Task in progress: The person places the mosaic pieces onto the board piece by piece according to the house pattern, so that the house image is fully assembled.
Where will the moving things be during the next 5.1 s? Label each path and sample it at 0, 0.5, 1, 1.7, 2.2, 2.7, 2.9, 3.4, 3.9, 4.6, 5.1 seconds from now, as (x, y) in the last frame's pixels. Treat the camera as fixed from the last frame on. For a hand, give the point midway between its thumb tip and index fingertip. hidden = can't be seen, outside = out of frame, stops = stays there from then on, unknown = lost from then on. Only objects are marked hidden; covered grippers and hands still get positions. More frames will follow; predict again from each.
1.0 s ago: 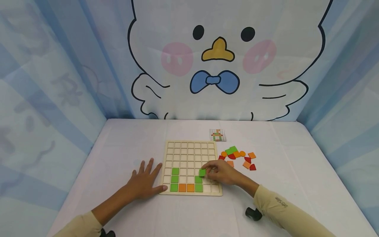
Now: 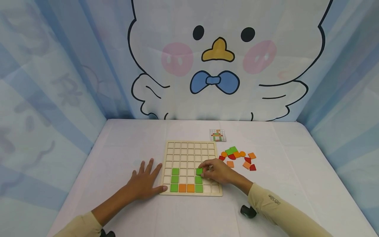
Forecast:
right hand: (201, 172) (200, 172) (199, 172) (199, 171) (199, 172) (205, 170) (212, 166) (230, 158) (239, 153) (247, 153) (249, 159)

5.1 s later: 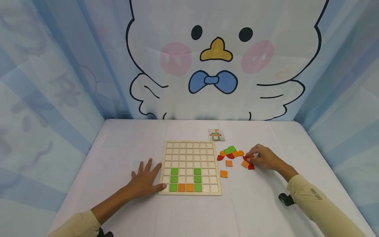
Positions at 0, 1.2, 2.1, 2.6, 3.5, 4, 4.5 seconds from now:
red quarter-circle tile: (246, 159) (248, 155) (227, 159) (209, 159) (189, 161) (181, 162) (173, 162)
right hand: (247, 158) (244, 157) (227, 159) (210, 159) (191, 162) (182, 163) (175, 163)

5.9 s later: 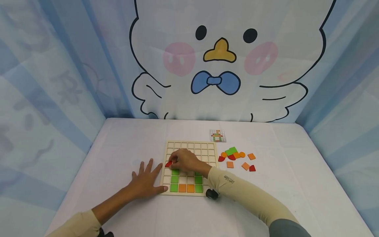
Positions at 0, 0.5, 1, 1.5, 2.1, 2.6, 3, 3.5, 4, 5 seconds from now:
right hand: (171, 164) (175, 162) (192, 160) (211, 156) (236, 151) (247, 152) (250, 155) (250, 156) stops

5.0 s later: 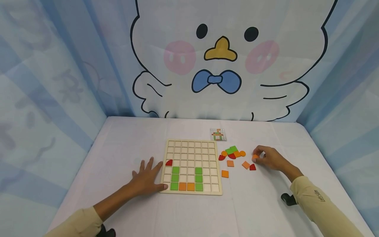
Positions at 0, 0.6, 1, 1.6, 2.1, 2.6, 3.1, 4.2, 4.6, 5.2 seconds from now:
orange square tile: (255, 157) (253, 157) (245, 155) (229, 156) (207, 160) (190, 162) (181, 162) (176, 163) stops
right hand: (253, 157) (252, 156) (243, 154) (228, 156) (208, 160) (191, 162) (182, 163) (178, 162) (178, 163) (187, 159)

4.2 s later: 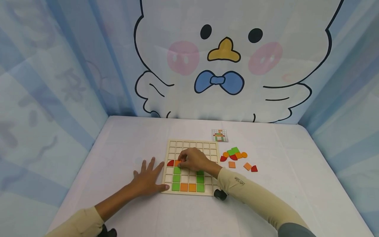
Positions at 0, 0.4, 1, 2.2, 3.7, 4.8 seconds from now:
right hand: (179, 163) (179, 163) (188, 160) (242, 161) (246, 164) (245, 159)

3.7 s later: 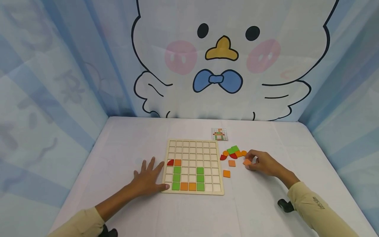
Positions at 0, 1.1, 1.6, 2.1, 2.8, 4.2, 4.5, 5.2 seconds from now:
orange square tile: (248, 163) (247, 159) (245, 157) (242, 155) (232, 155) (205, 159) (200, 161) (190, 162)
right hand: (246, 162) (245, 158) (244, 156) (242, 155) (234, 155) (206, 159) (202, 161) (192, 162)

